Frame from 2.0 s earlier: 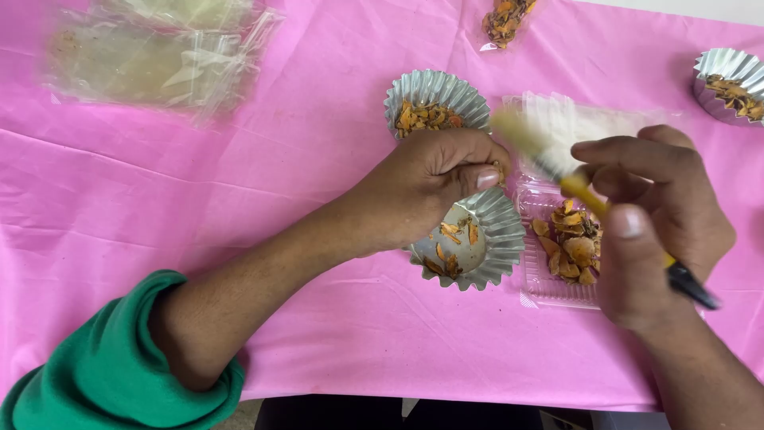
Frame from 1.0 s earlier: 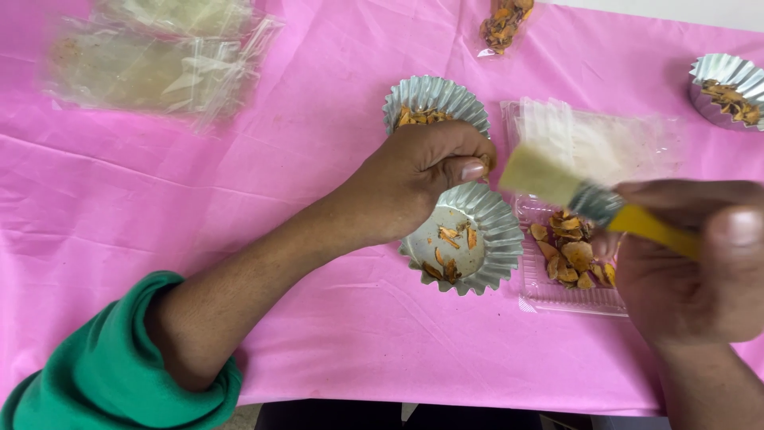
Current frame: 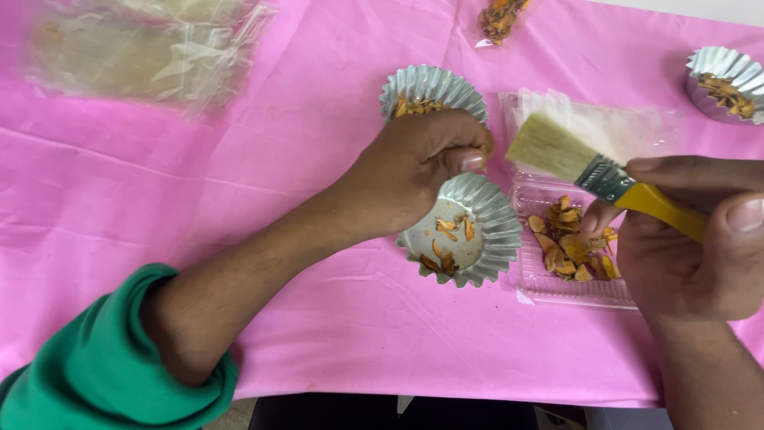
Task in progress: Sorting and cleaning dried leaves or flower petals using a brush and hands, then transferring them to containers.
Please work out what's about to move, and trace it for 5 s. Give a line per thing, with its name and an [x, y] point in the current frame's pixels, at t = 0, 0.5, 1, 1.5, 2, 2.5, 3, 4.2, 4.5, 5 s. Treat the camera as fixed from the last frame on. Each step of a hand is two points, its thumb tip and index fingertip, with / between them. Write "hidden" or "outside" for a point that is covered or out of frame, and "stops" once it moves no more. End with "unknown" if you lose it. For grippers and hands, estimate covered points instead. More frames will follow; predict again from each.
yellow-handled paintbrush: [639, 197] [563, 175] [557, 179] [561, 179] [593, 208] [621, 203] [588, 167] [601, 179] [578, 194] [577, 197]
rounded dried orange-brown slice: [488, 147] [506, 175] [513, 196] [515, 193] [483, 146] [484, 145] [502, 176] hidden hidden hidden
left hand: [470, 154]/[473, 173] [510, 174]/[484, 198] [514, 199]/[493, 220] [501, 188]/[529, 193] [480, 155]/[456, 181] [476, 146]/[455, 174] [499, 171]/[489, 197] [487, 226]/[470, 239] [520, 183]/[512, 205] [516, 197]/[514, 220]
right hand: [739, 209]/[658, 179] [509, 211]/[520, 169] [503, 212]/[513, 177] [505, 212]/[522, 172] [608, 208]/[589, 189] [642, 209]/[639, 186] [547, 180]/[538, 154] [560, 195]/[550, 187] [509, 215]/[530, 192] [530, 204]/[532, 197]

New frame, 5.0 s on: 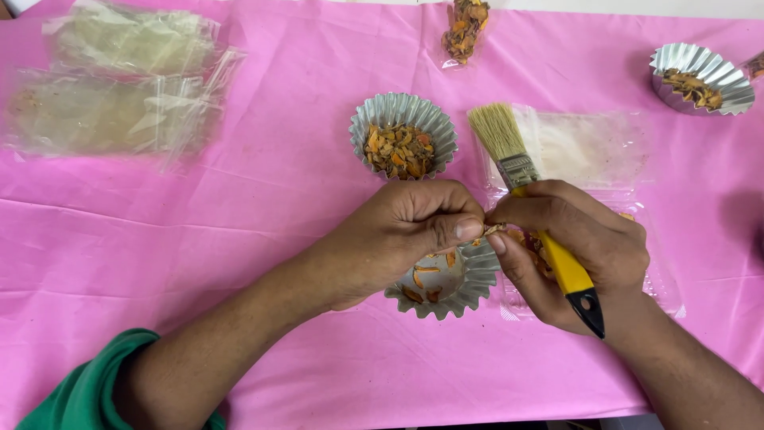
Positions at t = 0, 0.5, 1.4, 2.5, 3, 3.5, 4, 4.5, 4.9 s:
yellow-handled paintbrush: [536, 217] [525, 213] [570, 239] [586, 237] [553, 245] [513, 205] [528, 210] [620, 194] [610, 213]
curled dried yellow-brown piece: [491, 229] [476, 215] [458, 189] [455, 178] [460, 167] [469, 202] [485, 218] [458, 182] [455, 183]
left hand: [479, 222]/[481, 244] [476, 224]/[474, 232] [459, 187]/[486, 182] [456, 182]/[455, 208] [450, 179]/[466, 159] [477, 214]/[453, 235] [472, 217]/[505, 211] [453, 186]/[470, 189] [450, 184]/[441, 213]
right hand: [493, 229]/[494, 221] [481, 222]/[483, 214] [596, 235]/[553, 201] [629, 211]/[569, 211] [563, 221]/[520, 217] [455, 242]/[472, 178] [472, 243]/[485, 185] [642, 197]/[665, 146] [635, 215]/[622, 196]

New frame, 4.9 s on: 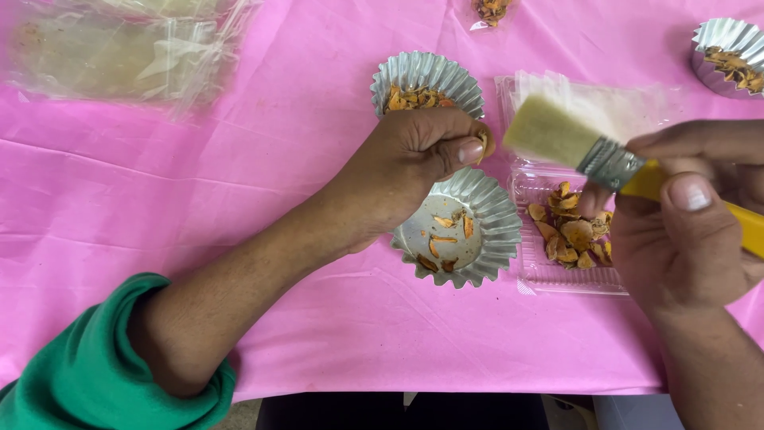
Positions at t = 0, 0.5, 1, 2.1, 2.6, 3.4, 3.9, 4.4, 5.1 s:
yellow-handled paintbrush: [651, 182] [580, 237] [566, 176] [552, 182] [547, 192] [579, 178] [554, 186] [548, 183] [660, 194]
curled dried yellow-brown piece: [483, 143] [473, 127] [515, 187] hidden hidden hidden hidden hidden hidden
thin dried orange sliver: [444, 239] [444, 239] [444, 239] hidden hidden [521, 170] [514, 170] [508, 169] [494, 146]
left hand: [477, 144]/[465, 175] [470, 131]/[476, 142] [511, 186]/[508, 217] [407, 256]/[427, 282] [390, 247]/[409, 237] [504, 181]/[502, 199] [511, 159]/[515, 190] [506, 148]/[507, 185] [481, 132]/[451, 169]
right hand: [681, 184]/[666, 164] [555, 211]/[532, 209] [495, 216]/[513, 169] [522, 181]/[505, 182] [519, 186]/[502, 189] [528, 183]/[525, 166] [510, 182]/[517, 173] [496, 186]/[515, 171] [656, 192]/[649, 162]

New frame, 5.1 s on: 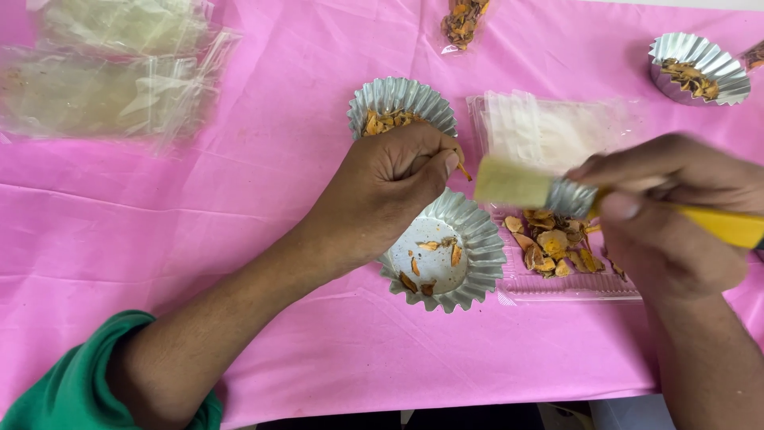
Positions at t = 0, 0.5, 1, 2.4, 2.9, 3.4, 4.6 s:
yellow-handled paintbrush: [621, 207] [599, 200] [583, 234] hidden hidden [607, 165] [560, 185]
thin dried orange sliver: [463, 168] [460, 169] [457, 170] [479, 193] [469, 162] hidden [485, 199]
left hand: [452, 156]/[424, 192] [452, 161]/[421, 193] [447, 155]/[421, 186] [476, 184]/[501, 189] [461, 154]/[483, 152] [451, 170]/[416, 196] [483, 191]/[482, 217]
right hand: [617, 204]/[608, 177] [578, 194]/[574, 168] [543, 223]/[519, 219] unknown

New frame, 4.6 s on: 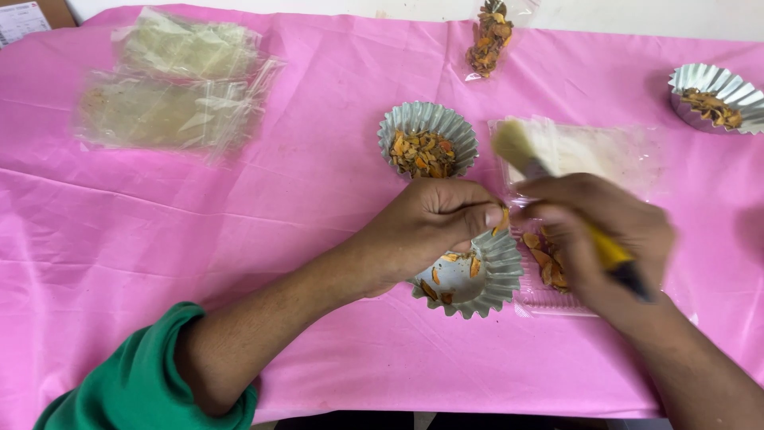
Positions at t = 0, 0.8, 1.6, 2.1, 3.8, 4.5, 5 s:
yellow-handled paintbrush: [571, 209] [707, 160] [510, 221] [527, 217] [627, 214] [628, 244] [643, 182]
pointed dried orange petal piece: [474, 265] [474, 265] [482, 244] [488, 230] hidden [496, 207] [493, 213]
left hand: [499, 212]/[498, 236] [451, 244]/[442, 261] [449, 278]/[463, 283] [480, 229]/[471, 251] [491, 209]/[479, 227] [487, 202]/[483, 222] [492, 199]/[473, 221]
right hand: [549, 204]/[522, 201] [658, 182]/[656, 172] [498, 237]/[479, 229] [494, 234]/[492, 239] [659, 219]/[626, 224] [733, 215]/[621, 214] [660, 180]/[617, 177]

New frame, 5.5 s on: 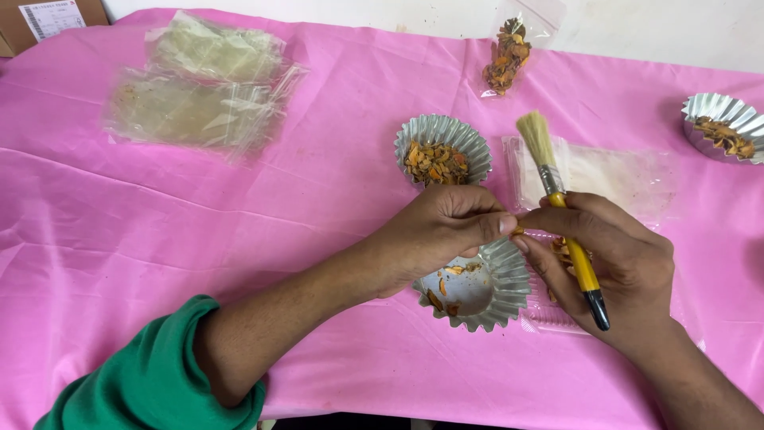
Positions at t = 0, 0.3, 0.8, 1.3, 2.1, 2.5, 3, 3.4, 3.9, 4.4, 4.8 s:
yellow-handled paintbrush: [563, 221] [564, 222] [552, 226] [606, 231] [562, 225] [613, 226] [573, 237] [461, 257] [470, 249] [461, 249] [519, 210]
pointed dried orange petal piece: [517, 229] [518, 217] [507, 219] [513, 213] [524, 239] hidden hidden hidden hidden hidden hidden
left hand: [514, 220]/[495, 242] [510, 209]/[526, 224] [506, 212]/[521, 223] [507, 208]/[515, 212] [521, 226]/[526, 238] [487, 255]/[496, 257] [423, 278]/[416, 295] [390, 292]/[397, 275] [407, 306]/[419, 286] [418, 311]/[426, 287] [458, 290]/[457, 255]
right hand: [522, 240]/[526, 224] [525, 233]/[532, 220] [508, 233]/[521, 223] [581, 238]/[588, 209] [527, 253]/[521, 209] [574, 253]/[562, 245] [541, 273]/[529, 264] [513, 304]/[470, 313] [503, 304]/[458, 297] [485, 304]/[456, 304] [499, 260]/[485, 259]

